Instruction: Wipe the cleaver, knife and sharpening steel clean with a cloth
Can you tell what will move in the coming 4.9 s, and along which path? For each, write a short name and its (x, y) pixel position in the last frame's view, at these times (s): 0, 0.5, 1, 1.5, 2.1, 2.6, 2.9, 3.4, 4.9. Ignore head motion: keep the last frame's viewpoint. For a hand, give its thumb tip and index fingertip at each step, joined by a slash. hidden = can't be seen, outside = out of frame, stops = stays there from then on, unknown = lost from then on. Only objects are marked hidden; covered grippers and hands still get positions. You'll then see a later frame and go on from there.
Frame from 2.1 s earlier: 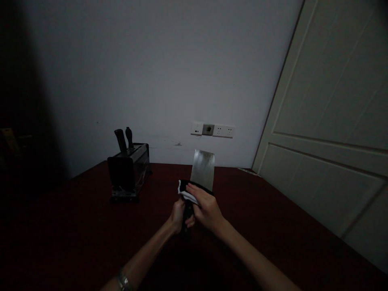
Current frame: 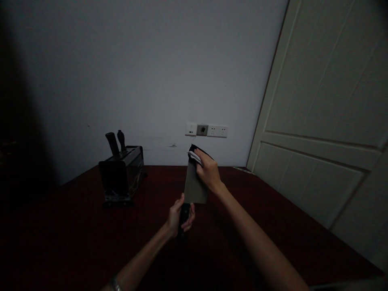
steel cleaver with black handle: (193, 188) (193, 187) (193, 188) (193, 185) (192, 185) (192, 184) (189, 182) (182, 178) (182, 178)
folded black and white cloth: (198, 155) (205, 168) (209, 167) (201, 201) (202, 200) (201, 199) (212, 197) (204, 196) (209, 199)
left hand: (184, 193)/(195, 211) (183, 191)/(192, 211) (183, 191)/(191, 210) (182, 190)/(190, 209) (182, 189)/(190, 209) (181, 189)/(190, 208) (180, 187)/(188, 204) (176, 184)/(182, 197) (187, 189)/(189, 194)
right hand: (201, 163)/(193, 151) (211, 179)/(202, 166) (215, 178)/(205, 166) (209, 211)/(193, 202) (207, 209)/(193, 202) (206, 207)/(195, 199) (218, 201)/(208, 193) (207, 199)/(200, 195) (191, 190)/(187, 193)

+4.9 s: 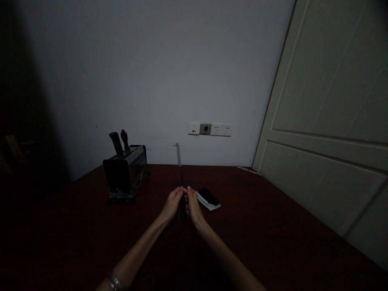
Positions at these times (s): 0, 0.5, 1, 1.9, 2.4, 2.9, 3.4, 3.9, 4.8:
steel cleaver with black handle: (181, 177) (184, 176) (187, 178) (200, 175) (198, 175) (195, 175) (193, 176) (192, 177) (189, 178)
folded black and white cloth: (208, 199) (208, 199) (208, 199) hidden hidden hidden (188, 160) (184, 154) (187, 152)

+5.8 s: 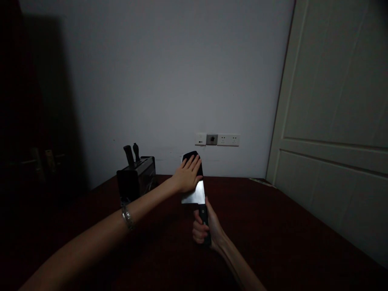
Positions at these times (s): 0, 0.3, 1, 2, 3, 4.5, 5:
folded black and white cloth: (192, 166) (196, 179) (190, 170) hidden (197, 181) (191, 180) (189, 174)
left hand: (202, 178)/(202, 162) (205, 191)/(207, 173) (200, 182)/(200, 165) unknown

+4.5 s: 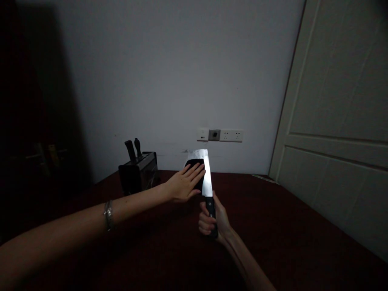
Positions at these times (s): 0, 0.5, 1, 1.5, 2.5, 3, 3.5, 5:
folded black and white cloth: (194, 175) (191, 169) (187, 160) (188, 160) (193, 164) (198, 170) (194, 158) (188, 158)
left hand: (201, 192)/(205, 171) (196, 185)/(202, 166) (192, 175)/(197, 157) (192, 176)/(198, 158) (201, 180)/(204, 162) (207, 187)/(210, 166) (204, 167)/(203, 151) (199, 168)/(197, 152)

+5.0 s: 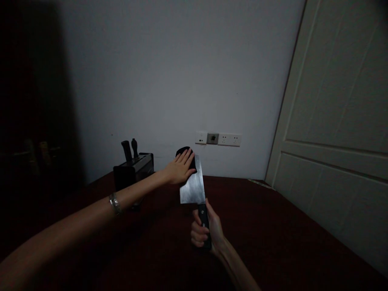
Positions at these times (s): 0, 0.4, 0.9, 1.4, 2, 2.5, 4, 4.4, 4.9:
folded black and white cloth: (186, 161) (188, 163) (194, 163) (198, 173) (193, 172) (187, 174) (195, 183) stops
left hand: (196, 171)/(194, 155) (197, 177)/(198, 159) (205, 175)/(204, 159) (207, 188)/(209, 169) (201, 187)/(204, 167) (191, 193)/(199, 172) (200, 204)/(209, 182) (201, 201)/(211, 179) (197, 205)/(211, 184)

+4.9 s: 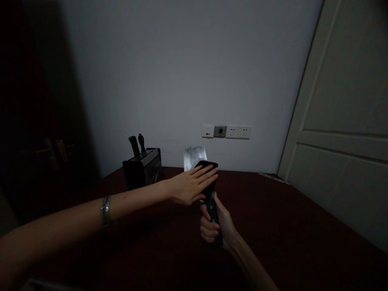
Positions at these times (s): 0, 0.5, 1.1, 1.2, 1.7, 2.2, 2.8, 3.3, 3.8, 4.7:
steel cleaver with black handle: (201, 184) (202, 185) (203, 184) (204, 182) (206, 180) (206, 179) (207, 179) (209, 178) (206, 179) (209, 179)
folded black and white cloth: (206, 178) (208, 179) (197, 160) (194, 156) (203, 155) (205, 176) (207, 179) (211, 178) (209, 178) (213, 179)
left hand: (206, 199)/(219, 178) (214, 198)/(222, 179) (200, 168)/(207, 160) (197, 164)/(204, 155) (198, 166)/(213, 158) (204, 192)/(216, 183) (206, 195)/(213, 177) (210, 193)/(217, 175) (208, 194)/(216, 177) (210, 194)/(221, 179)
right hand: (213, 193)/(211, 218) (214, 195)/(210, 218) (208, 197)/(203, 205) (207, 197)/(204, 204) (198, 202)/(202, 208) (199, 201)/(202, 207) (204, 200)/(202, 208) stops

